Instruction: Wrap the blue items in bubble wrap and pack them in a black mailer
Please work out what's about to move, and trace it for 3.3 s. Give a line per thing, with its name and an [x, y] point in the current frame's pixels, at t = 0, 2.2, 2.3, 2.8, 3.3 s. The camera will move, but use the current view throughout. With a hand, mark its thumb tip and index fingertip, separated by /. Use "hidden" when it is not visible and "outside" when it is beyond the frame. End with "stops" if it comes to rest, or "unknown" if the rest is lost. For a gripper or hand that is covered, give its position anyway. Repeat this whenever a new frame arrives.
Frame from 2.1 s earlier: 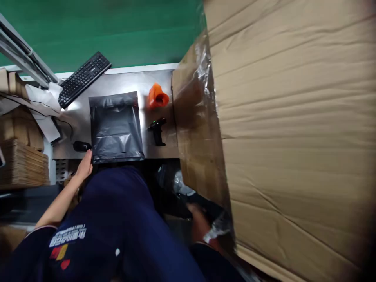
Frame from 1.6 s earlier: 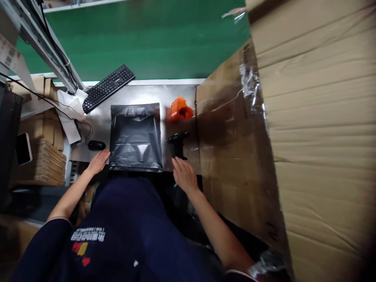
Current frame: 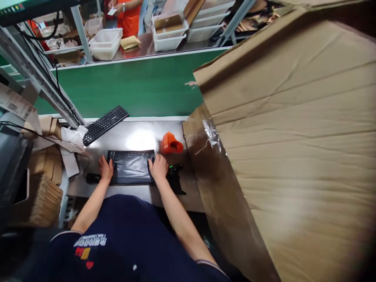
white shipping label: [18, 107] [17, 98] [90, 123] [135, 167] [133, 165]
left hand: [112, 159]/[107, 154] [40, 107]/[43, 108] [98, 135]/[96, 138] [124, 167]/[124, 170] [131, 172]/[133, 163]
right hand: [148, 158]/[153, 154] [154, 171]/[153, 165] [146, 167]/[144, 162] [142, 167]/[143, 173] [136, 171]/[137, 162]

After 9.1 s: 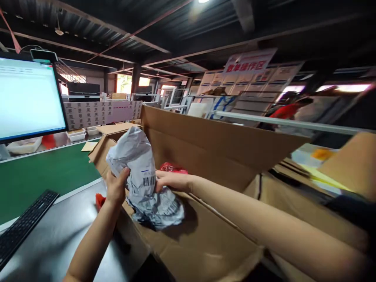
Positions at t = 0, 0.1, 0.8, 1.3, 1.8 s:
crumpled gray plastic parcel: [143, 179] [128, 186] outside [50, 249] [57, 247]
left hand: [126, 168]/[124, 160] [115, 175]/[113, 169] [27, 265]/[21, 264] [49, 281]/outside outside/[59, 270]
right hand: [157, 188]/[142, 182] [143, 196]/[127, 182] [45, 270]/[41, 262] [62, 269]/[63, 254] [77, 266]/[74, 255]

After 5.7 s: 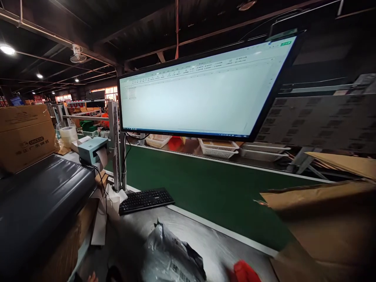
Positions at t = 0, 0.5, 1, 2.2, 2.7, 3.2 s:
crumpled gray plastic parcel: [172, 259] [170, 273] [167, 270] [167, 270] [164, 266] [165, 272]

